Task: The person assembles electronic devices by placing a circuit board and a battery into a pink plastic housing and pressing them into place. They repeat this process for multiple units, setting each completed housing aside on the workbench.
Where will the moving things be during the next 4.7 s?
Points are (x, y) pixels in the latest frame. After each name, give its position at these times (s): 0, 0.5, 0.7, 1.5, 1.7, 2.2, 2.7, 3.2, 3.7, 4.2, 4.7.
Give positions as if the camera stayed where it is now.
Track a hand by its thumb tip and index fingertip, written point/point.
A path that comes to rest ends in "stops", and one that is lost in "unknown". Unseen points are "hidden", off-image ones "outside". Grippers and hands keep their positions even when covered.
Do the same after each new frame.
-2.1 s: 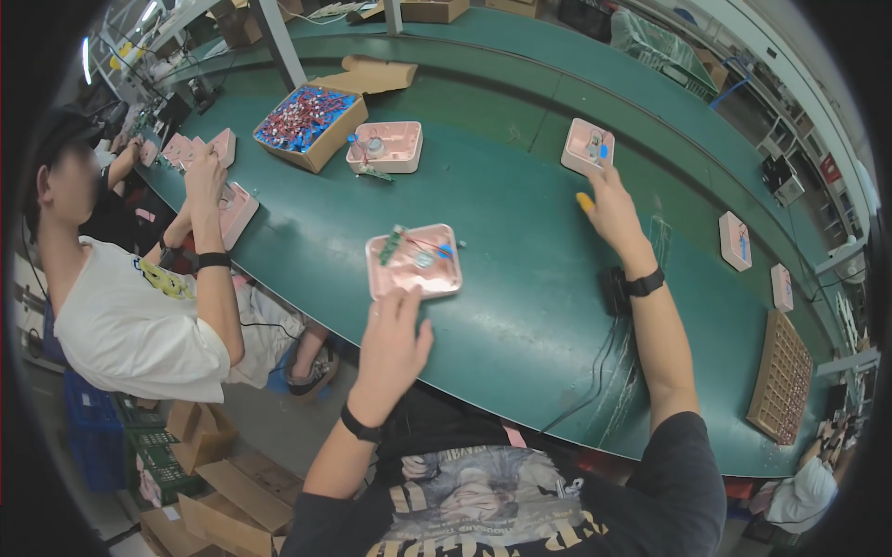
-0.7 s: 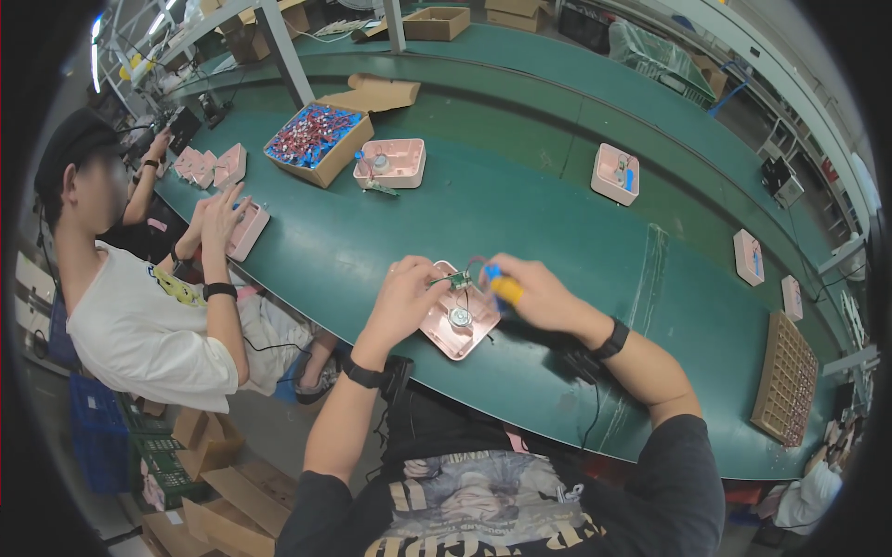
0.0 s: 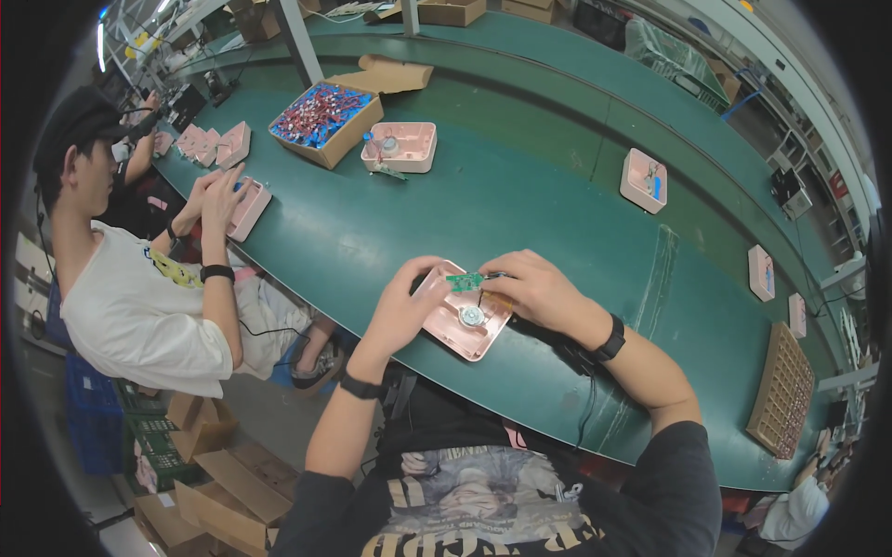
pink plastic housing: (466, 313) (470, 333) (469, 335) (470, 326) (469, 319) (469, 318) (466, 313) (465, 309) (451, 287) (543, 187) (579, 155)
pink plastic housing: (248, 209) (248, 209) (248, 209) (248, 209) (248, 209) (248, 209) (248, 209) (248, 209) (248, 209) (382, 235) (432, 251)
green circuit board: (464, 281) (457, 283) (456, 311) (460, 311) (455, 307) (457, 305) (452, 304) (453, 301) (443, 278) hidden hidden
blue cylindrical battery: hidden hidden hidden (482, 264) (490, 270) (478, 274) (471, 282) (474, 287) (462, 265) (557, 185) (582, 139)
green circuit board: hidden hidden hidden (338, 228) (338, 228) (338, 228) (338, 228) (338, 228) (338, 228) (363, 229) (422, 242)
blue cylindrical battery: hidden hidden hidden (360, 210) (360, 210) (360, 210) (360, 210) (360, 210) (360, 210) (389, 217) (454, 246)
left hand: (443, 292)/(445, 280) (450, 325)/(449, 294) (453, 330)/(452, 301) (450, 332)/(452, 321) (447, 326)/(446, 318) (447, 325)/(445, 317) (446, 321)/(445, 312) (445, 317)/(444, 308) (417, 289)/(399, 264) (383, 286)/(386, 270) (421, 315)/(432, 299)
right hand: (495, 303)/(483, 285) (491, 299)/(484, 284) (489, 310)/(481, 298) (511, 277)/(498, 261) (516, 291)/(503, 275) (495, 315)/(489, 299) (492, 325)/(478, 303) (486, 311)/(479, 293) (497, 337)/(494, 325) (552, 221)/(560, 217) (498, 260)/(486, 235)

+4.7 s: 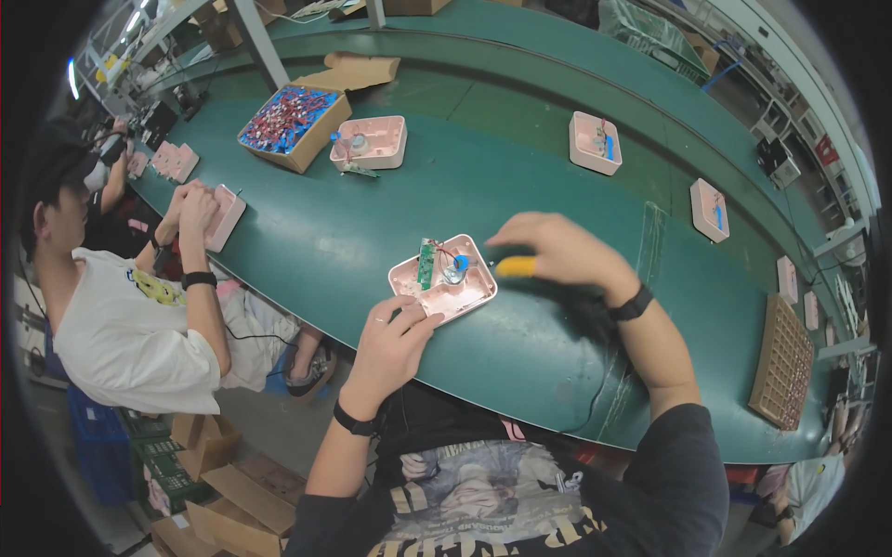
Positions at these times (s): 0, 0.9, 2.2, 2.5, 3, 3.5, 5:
pink plastic housing: (443, 281) (441, 289) (460, 326) (458, 327) (453, 329) (450, 326) (432, 301)
green circuit board: (425, 263) (443, 262) (428, 297) (426, 302) (423, 300) (422, 298) (407, 276)
blue cylindrical battery: (460, 263) (496, 240) hidden hidden (458, 246) (458, 246) (459, 258)
left hand: (426, 336)/(437, 319) (423, 265)/(425, 264) (450, 320)/(444, 286) (449, 320)/(441, 291) (442, 320)/(430, 295) (437, 320)/(433, 306) (407, 304)/(406, 299)
right hand: (506, 271)/(491, 244) (503, 237)/(493, 226) (477, 291)/(466, 280) (476, 302)/(467, 291) (472, 303)/(465, 293) (466, 304)/(461, 293) (463, 274)/(451, 255)

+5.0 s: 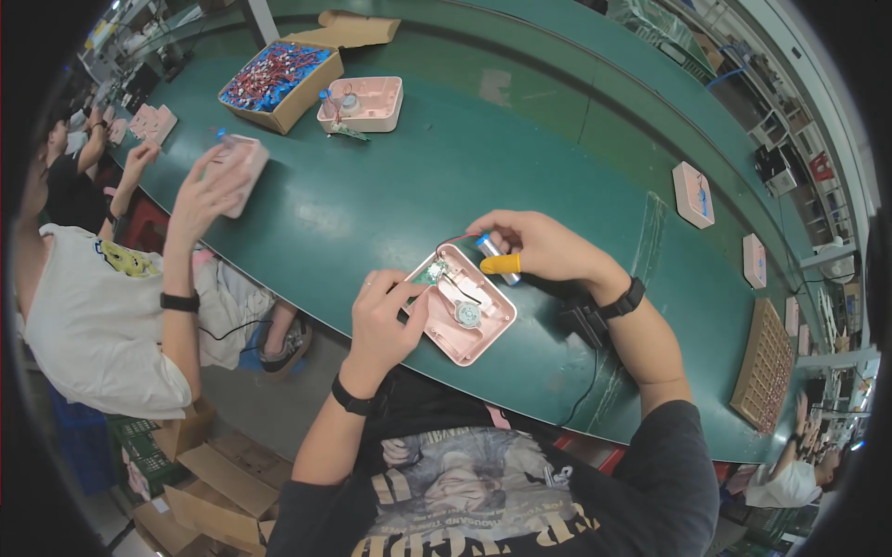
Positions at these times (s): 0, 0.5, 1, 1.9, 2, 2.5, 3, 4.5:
pink plastic housing: (461, 305) (454, 298) (451, 294) (436, 281) (439, 268) (541, 149) (552, 108) (552, 108)
pink plastic housing: (240, 174) (240, 174) (240, 174) (240, 174) (240, 174) (368, 207) (433, 249) (440, 257)
green circuit board: (431, 273) (431, 269) (430, 265) (425, 254) (426, 242) hidden hidden hidden
blue cylindrical battery: (496, 258) (468, 280) (462, 276) (460, 266) (464, 255) (560, 151) (573, 112) (573, 112)
green circuit board: hidden (308, 171) (308, 171) (308, 171) (308, 171) (340, 182) (418, 205) (421, 219)
blue cylindrical battery: (220, 135) (220, 135) (220, 135) (220, 135) (220, 135) (376, 185) (451, 238) (454, 188)
left hand: (420, 296)/(419, 290) (422, 292)/(422, 284) (423, 288)/(422, 280) (397, 258)/(387, 237) (360, 237)/(340, 212) (369, 254)/(367, 241) (400, 264)/(400, 249) (420, 270)/(387, 224)
right hand: (487, 266)/(472, 241) (471, 297)/(455, 260) (466, 279)/(447, 246) (484, 313)/(475, 302) (484, 303)/(477, 293) (549, 190)/(557, 183) (467, 258)/(453, 228) (454, 242)/(450, 225)

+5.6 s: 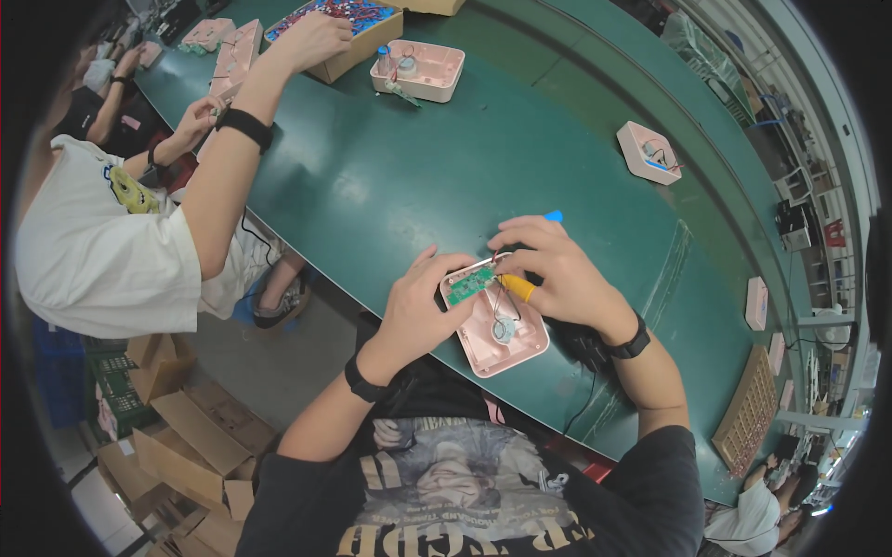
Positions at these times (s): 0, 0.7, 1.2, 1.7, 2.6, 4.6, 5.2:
pink plastic housing: (495, 320) (503, 322) (497, 324) (492, 318) (494, 317) (486, 269) (570, 190)
green circuit board: (470, 285) (478, 275) (475, 276) (468, 270) (472, 273) (453, 244) (533, 158)
blue cylindrical battery: (549, 217) (549, 217) (549, 217) (549, 217) (549, 217) (503, 259) (588, 192)
left hand: (468, 296)/(470, 262) (465, 298)/(466, 286) (459, 296)/(460, 284) (458, 290)/(457, 280) (457, 289)/(454, 282) (444, 259)/(440, 255) (437, 129)/(424, 105)
right hand: (510, 284)/(504, 274) (502, 291)/(497, 274) (502, 286)/(497, 273) (494, 284)/(491, 272) (495, 286)/(486, 272) (509, 273)/(507, 252) (538, 231)/(541, 226)

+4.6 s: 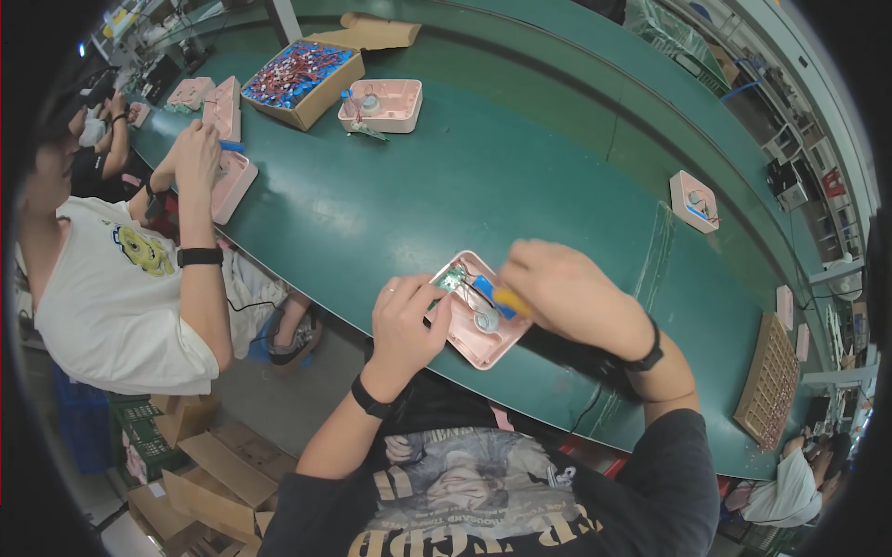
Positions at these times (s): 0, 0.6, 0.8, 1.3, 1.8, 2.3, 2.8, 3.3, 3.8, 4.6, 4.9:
pink plastic housing: (478, 309) (556, 215) (604, 176) (651, 138) (704, 196) stops
pink plastic housing: (382, 106) (382, 106) (387, 99) (424, 164) (486, 293) (461, 278) (452, 288) (452, 289) stops
green circuit board: (449, 281) (510, 182) (581, 147) hidden hidden hidden hidden hidden hidden hidden hidden
blue cylindrical battery: (493, 297) (567, 211) (615, 172) (657, 145) (735, 206) stops
green circuit board: (369, 132) (369, 132) (372, 142) (378, 171) (462, 242) (493, 247) (495, 260) (496, 264) (485, 254) (471, 240) (471, 239)
blue cylindrical battery: (347, 99) (347, 99) (350, 93) (398, 136) (502, 256) (540, 234) (557, 253) hidden hidden hidden hidden
left hand: (443, 297)/(438, 293) (416, 169)/(401, 146) (422, 141)/(405, 108) (437, 223)/(431, 182) (428, 314)/(443, 305) (479, 299)/(471, 269) (470, 311)/(465, 282) (464, 310)/(466, 282) (456, 232)/(461, 219) (455, 250)/(460, 233) (436, 302)/(416, 262)
right hand: (507, 303)/(502, 282) (532, 254)/(535, 248) (580, 204)/(586, 201) (610, 170)/(619, 155) (508, 275)/(492, 244) (526, 242)/(521, 231) (541, 249)/(529, 249) (532, 252)/(516, 227) (514, 265)/(497, 253) (493, 264)/(488, 245) (498, 266)/(495, 251)

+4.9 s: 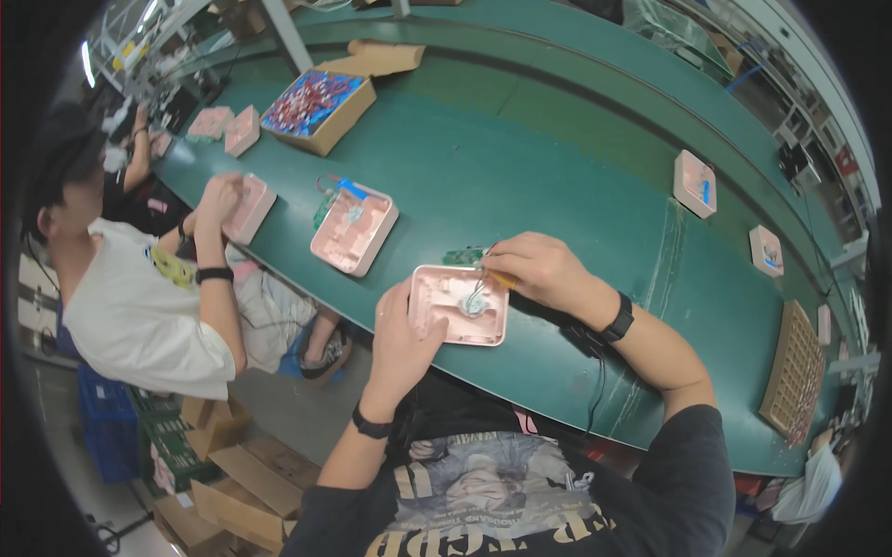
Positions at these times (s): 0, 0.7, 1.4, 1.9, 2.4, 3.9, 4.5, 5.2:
pink plastic housing: (459, 305) (495, 337) (494, 345) (495, 355) (495, 354) (489, 328) stops
green circuit board: (464, 256) (468, 289) (468, 312) (468, 320) (471, 314) (458, 301) stops
blue cylindrical battery: hidden hidden (486, 273) (486, 273) (486, 273) (497, 291) (496, 311) (494, 308)
left hand: (436, 317)/(418, 280) (461, 324)/(456, 286) (467, 331)/(463, 304) (468, 336)/(468, 307) (465, 335)/(466, 321) (451, 321)/(451, 312) stops
right hand: (492, 281)/(487, 266) (499, 291)/(495, 275) (502, 314)/(492, 303) (503, 322)/(499, 313) (502, 319)/(500, 312) (498, 307)/(482, 283) (500, 319)/(482, 298) (488, 310)/(476, 285)

